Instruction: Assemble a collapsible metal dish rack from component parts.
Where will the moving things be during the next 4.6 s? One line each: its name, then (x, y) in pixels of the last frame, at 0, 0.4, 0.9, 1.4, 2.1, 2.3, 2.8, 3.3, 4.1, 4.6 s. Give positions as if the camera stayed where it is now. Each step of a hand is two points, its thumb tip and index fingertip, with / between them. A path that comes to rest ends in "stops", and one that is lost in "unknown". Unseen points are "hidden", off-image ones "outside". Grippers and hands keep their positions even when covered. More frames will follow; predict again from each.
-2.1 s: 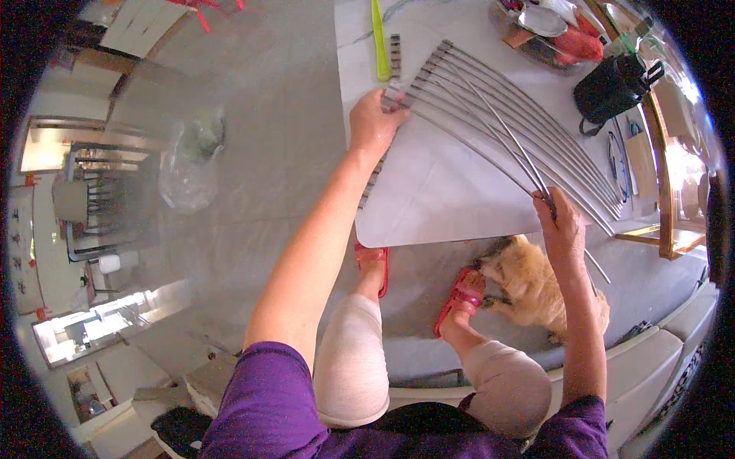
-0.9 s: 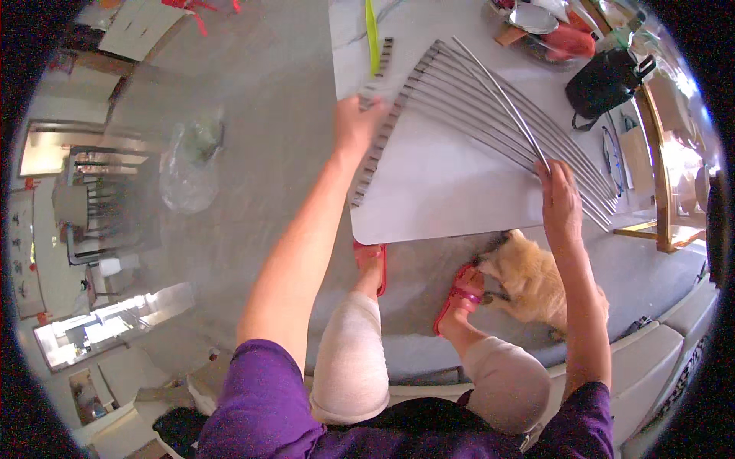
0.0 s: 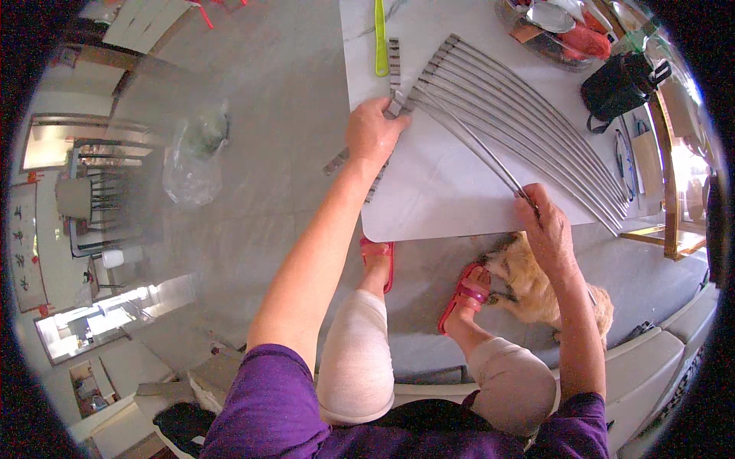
loose steel rods: (508, 174) (512, 184) (513, 183) (514, 170) (504, 194) stops
right hand: (523, 204)/(527, 199) (522, 200)/(529, 200) (523, 197)/(529, 198) (524, 181)/(525, 175) (521, 216)/(512, 194) (517, 213)/(508, 191) stops

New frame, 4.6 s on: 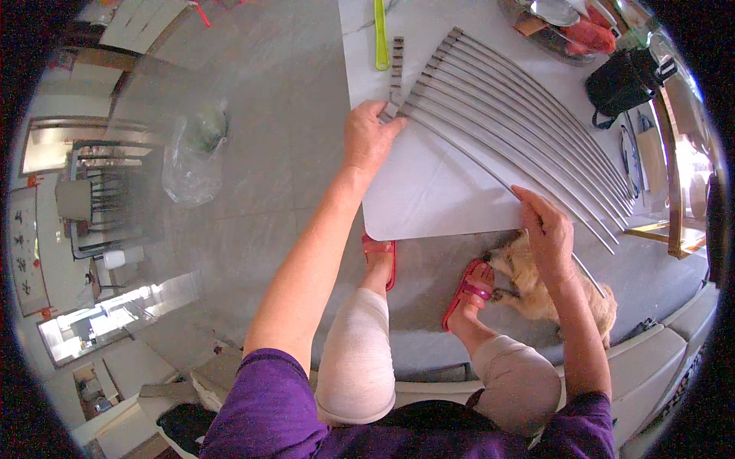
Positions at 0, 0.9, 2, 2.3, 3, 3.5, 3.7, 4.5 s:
metal rod rack with gray edge strip: (514, 119) (539, 133) (533, 161) stops
gray slotted connector strip: (390, 109) (383, 105) (222, 435) outside outside (600, 449) (587, 439) (627, 347)
left hand: (404, 123)/(392, 113) (395, 117)/(383, 110) (180, 440)/(197, 421) outside (436, 456)/(452, 449) (442, 379)/(456, 373) (442, 371)/(456, 364) (416, 266)/(423, 257)
right hand: (525, 207)/(517, 191) (515, 196)/(509, 175) outside/(511, 446) outside outside outside/(629, 438) (624, 452)/(630, 431) (670, 328)/(664, 320)

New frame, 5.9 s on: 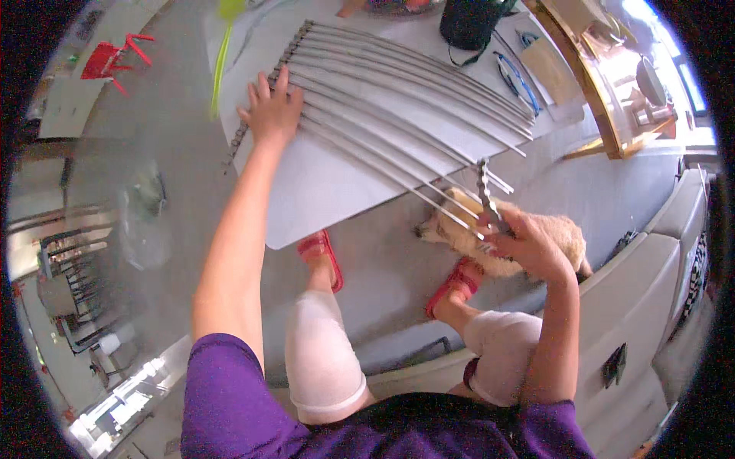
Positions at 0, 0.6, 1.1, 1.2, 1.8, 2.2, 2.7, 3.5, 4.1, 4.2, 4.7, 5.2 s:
metal rod rack with gray edge strip: (390, 109) (399, 97) (389, 107) (388, 108) (368, 127) (361, 122) (366, 118) (383, 138) (383, 138) (383, 138) (366, 131) (359, 125)
gray slotted connector strip: (491, 211) (566, 195) (572, 189) (566, 187) (539, 191) (512, 193) (525, 213) (523, 249) (501, 224) stops
left hand: (296, 90)/(280, 69) (453, 105)/(447, 74) (493, 139)/(495, 102) (484, 145)/(489, 109) (399, 149)/(384, 105) (342, 113)/(320, 85) (343, 110)/(324, 84) (438, 150)/(443, 155) (458, 163)/(457, 168) (463, 165)/(463, 171) (463, 173)/(464, 179) (475, 171)/(477, 180)
right hand: (493, 236)/(484, 219) (554, 187)/(550, 177) (559, 182)/(553, 172) (555, 181)/(549, 170) (527, 188)/(522, 181) (501, 196)/(497, 189) (530, 177)/(515, 183) (532, 199)/(527, 192) (488, 188)/(486, 183) (489, 188)/(487, 184) (487, 190)/(484, 192) (501, 187)/(488, 194)

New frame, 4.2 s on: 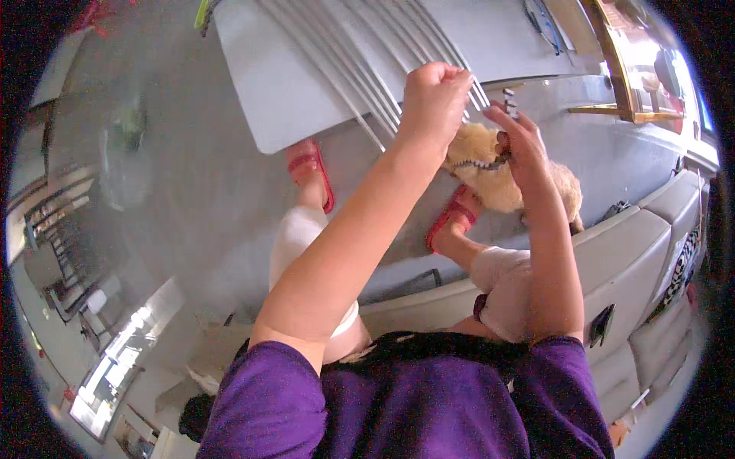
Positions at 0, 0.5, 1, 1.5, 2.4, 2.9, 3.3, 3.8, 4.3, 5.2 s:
metal rod rack with gray edge strip: (377, 48) (359, 39) (352, 32) (350, 31) (354, 32) stops
gray slotted connector strip: (503, 154) (500, 148) (503, 149) (489, 146) (478, 128) (478, 126) (477, 127) (471, 125) (478, 120) (481, 122)
left hand: (471, 76)/(469, 84) (469, 87)/(468, 95) (482, 89)/(483, 99) (491, 91)/(484, 94) (496, 90)/(489, 93) (496, 93)/(490, 95) (498, 95)/(491, 98) (471, 80)/(467, 89) (463, 103)/(460, 117) (472, 100)/(468, 117)
right hand: (493, 111)/(490, 108) (493, 110)/(488, 114) (509, 110)/(493, 116) (501, 116)/(492, 112) (497, 112)/(494, 116) (494, 110)/(492, 115) (493, 110)/(491, 114) (499, 106)/(494, 107) (487, 118)/(487, 108) (492, 117)/(490, 107)

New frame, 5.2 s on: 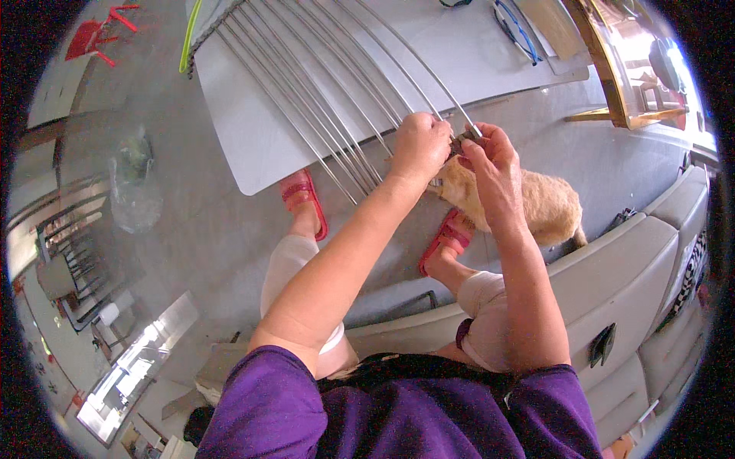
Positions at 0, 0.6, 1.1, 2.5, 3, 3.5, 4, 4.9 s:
left hand: (447, 124)/(445, 142) (452, 116)/(453, 132) (453, 105)/(459, 125) (447, 107)/(452, 128) (451, 99)/(454, 115) (453, 101)/(455, 117) (450, 100)/(454, 116) (447, 107)/(453, 122)

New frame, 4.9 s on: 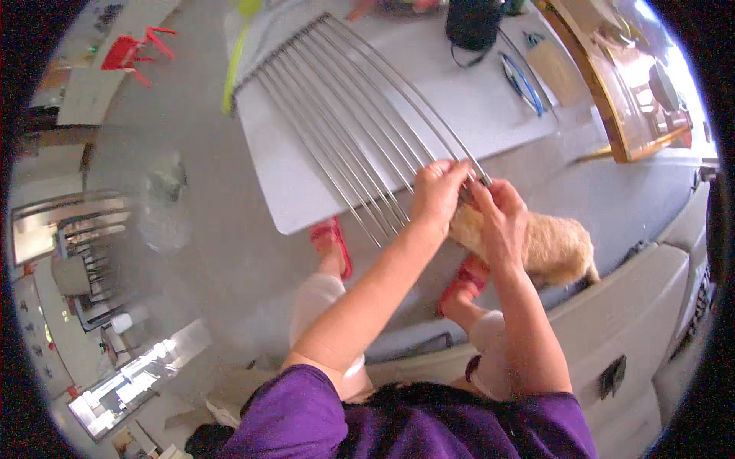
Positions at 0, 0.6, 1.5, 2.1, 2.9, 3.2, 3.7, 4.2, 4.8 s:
metal rod rack with gray edge strip: (350, 120) (352, 126) (372, 131) (368, 131) (367, 116) (361, 117) (363, 122) stops
gray slotted connector strip: (469, 193) (447, 199) (454, 195) (448, 195) (456, 182) (455, 187) (465, 189) (469, 189) (473, 193)
left hand: (466, 164)/(471, 176) (322, 29)/(315, 21) (338, 25)/(335, 17) (327, 21)/(323, 10) (455, 158)/(458, 166) (446, 174)/(451, 179) (464, 165)/(465, 181) (462, 167)/(461, 185) (464, 163)/(465, 180)
right hand: (477, 183)/(476, 186) (471, 195)/(471, 188) (477, 186)/(476, 179) (472, 181)/(470, 176) (462, 192)/(462, 192) (464, 186)/(462, 187) (468, 191)/(467, 197) (476, 189)/(472, 192) (482, 206)/(476, 197)

